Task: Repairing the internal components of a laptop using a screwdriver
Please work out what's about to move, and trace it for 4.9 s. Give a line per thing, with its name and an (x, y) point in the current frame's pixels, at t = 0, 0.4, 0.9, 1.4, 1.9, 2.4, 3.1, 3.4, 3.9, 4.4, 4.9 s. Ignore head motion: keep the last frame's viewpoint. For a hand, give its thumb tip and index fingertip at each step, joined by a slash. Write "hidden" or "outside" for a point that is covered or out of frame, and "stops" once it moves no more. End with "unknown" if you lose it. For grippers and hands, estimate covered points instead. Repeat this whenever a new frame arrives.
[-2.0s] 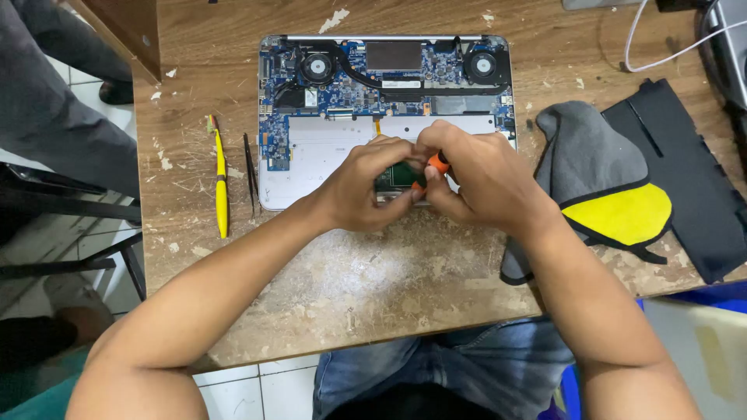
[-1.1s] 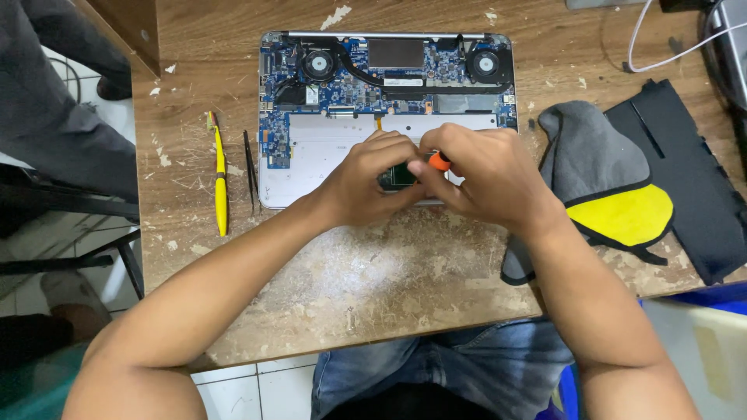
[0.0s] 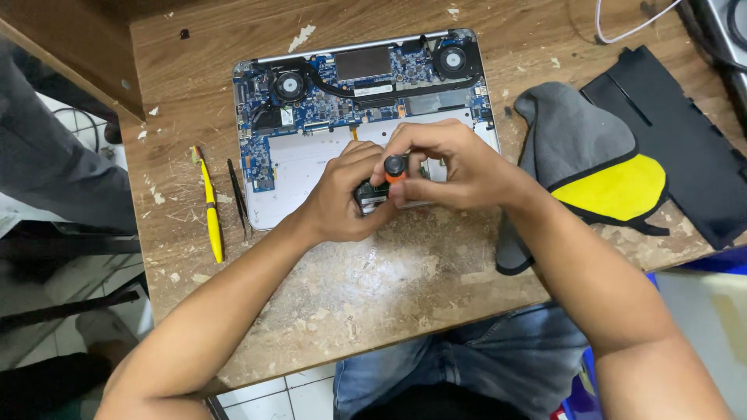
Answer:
orange and black screwdriver: (394, 176) (399, 176) (399, 180) (403, 184) (399, 189) (401, 183) (403, 191) (404, 195) (402, 185) (400, 176) (399, 176)
right hand: (386, 191)/(381, 173) (388, 192)/(390, 171) (390, 198)/(389, 175) (397, 202)/(397, 176) (393, 207)/(397, 186) (392, 198)/(385, 182) (398, 210)/(383, 186) (402, 216)/(392, 192) (395, 209)/(385, 184) (393, 192)/(382, 173) (390, 193)/(378, 171)

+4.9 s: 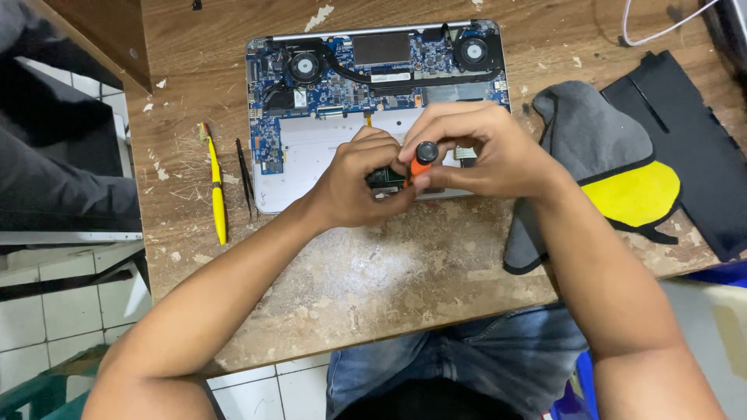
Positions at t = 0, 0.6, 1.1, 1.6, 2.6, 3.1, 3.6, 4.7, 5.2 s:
left hand: (421, 189)/(404, 181) (399, 191)/(400, 185) (393, 194)/(405, 186) (401, 193)/(403, 186) (407, 198)/(417, 185) (406, 199)/(416, 188) (406, 203)/(410, 190) (399, 197)/(406, 188) (404, 194)/(407, 185)
right hand: (409, 181)/(398, 158) (414, 184)/(402, 164) (405, 171)/(387, 146) (401, 181)/(377, 150) (403, 180)/(374, 153) (403, 179)/(372, 153) (399, 177)/(373, 144) (401, 179)/(380, 140) (399, 179)/(383, 137)

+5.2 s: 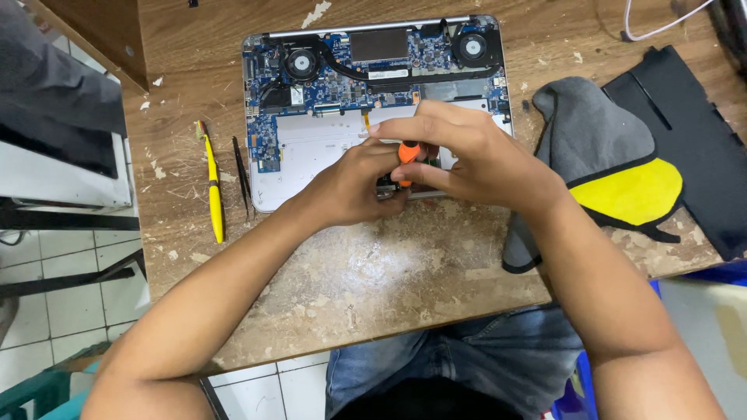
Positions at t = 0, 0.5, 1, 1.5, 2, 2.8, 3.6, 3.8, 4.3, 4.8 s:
orange and black screwdriver: (407, 161) (407, 160) (413, 159) (415, 161) (417, 159) (421, 160) (427, 161) stops
right hand: (396, 176)/(380, 134) (395, 176)/(377, 130) (397, 180)/(387, 133) (409, 167)/(394, 132) (403, 161)/(400, 134) (412, 159)/(410, 141) (428, 150)/(429, 146) (409, 158)/(435, 149) (409, 155)/(439, 145) (404, 161)/(422, 140)

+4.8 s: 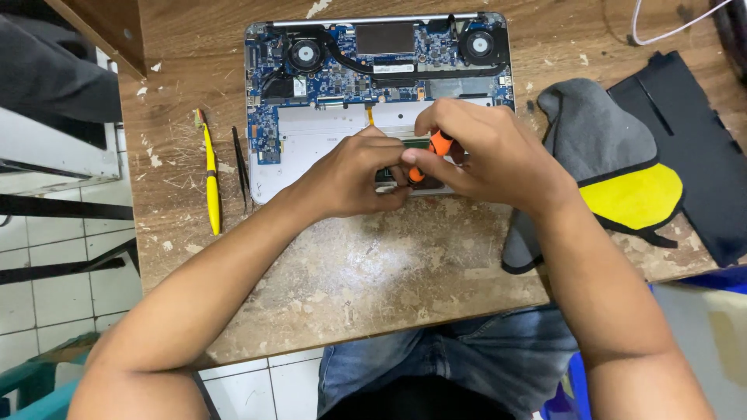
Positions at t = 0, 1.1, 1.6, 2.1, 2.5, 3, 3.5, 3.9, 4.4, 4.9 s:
orange and black screwdriver: (432, 156) (429, 157) (429, 159) (429, 157) (434, 153) (433, 154) (438, 147) (443, 132) (428, 113) (428, 109)
left hand: (405, 191)/(406, 184) (406, 190)/(408, 181) (407, 189)/(409, 181) (409, 189)/(407, 181) (411, 190)/(414, 180) (399, 187)/(410, 181) (394, 182)/(417, 172) (377, 149)/(397, 135) (353, 160)/(358, 163) (349, 154)/(355, 153)
right hand: (408, 157)/(427, 136) (410, 151)/(418, 142) (419, 158)/(423, 143) (418, 151)/(426, 143) (420, 138)/(430, 137) (422, 142)/(430, 130) (426, 128)/(427, 118) (441, 112)/(449, 106) (434, 87)/(447, 91) (437, 85)/(449, 88)

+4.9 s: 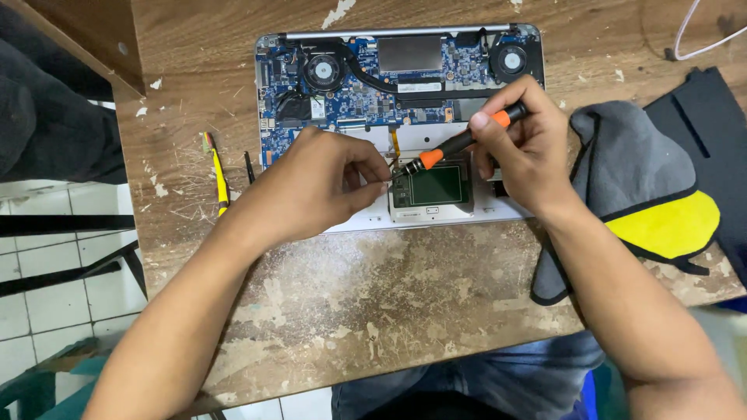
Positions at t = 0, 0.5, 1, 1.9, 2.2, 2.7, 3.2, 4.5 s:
orange and black screwdriver: (463, 140) (467, 135) (475, 126) (471, 132) (468, 133) (463, 132) (462, 134) (461, 128)
left hand: (379, 190)/(384, 188) (387, 176)/(390, 177) (397, 159)/(399, 154) (380, 136)/(376, 144) (375, 141)/(367, 153) (378, 140)/(369, 153) (384, 149)/(378, 146) (394, 149)/(389, 143)
right hand: (475, 115)/(488, 119) (477, 113)/(494, 119) (489, 103)/(509, 112) (482, 112)/(500, 118) (478, 114)/(498, 118) (469, 121)/(487, 121) (469, 123)/(485, 124) (475, 117)/(483, 120)

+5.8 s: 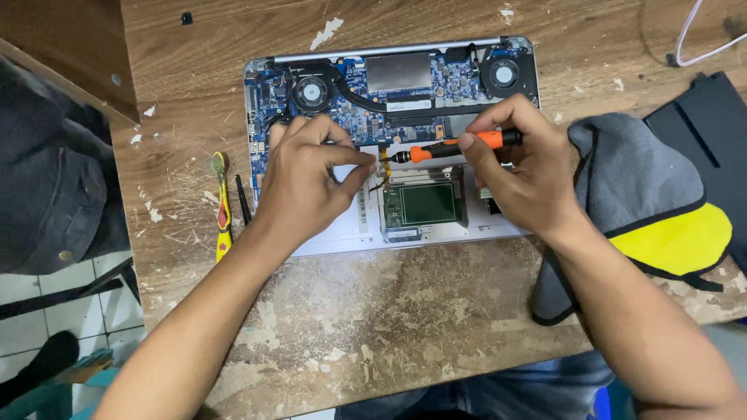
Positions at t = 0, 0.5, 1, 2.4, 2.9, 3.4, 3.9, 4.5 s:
left hand: (374, 167)/(376, 163) (376, 168)/(376, 161) (375, 172)/(374, 152) (382, 167)/(375, 158) (376, 162)/(369, 166) (371, 158)/(363, 170) (367, 157)/(366, 155) (386, 156)/(382, 151)
right hand: (464, 135)/(476, 138) (456, 142)/(468, 141) (458, 140)/(470, 140) (455, 142)/(467, 142) (460, 140)/(466, 134) (461, 139)/(467, 132) (458, 140)/(472, 138) (471, 135)/(488, 126)

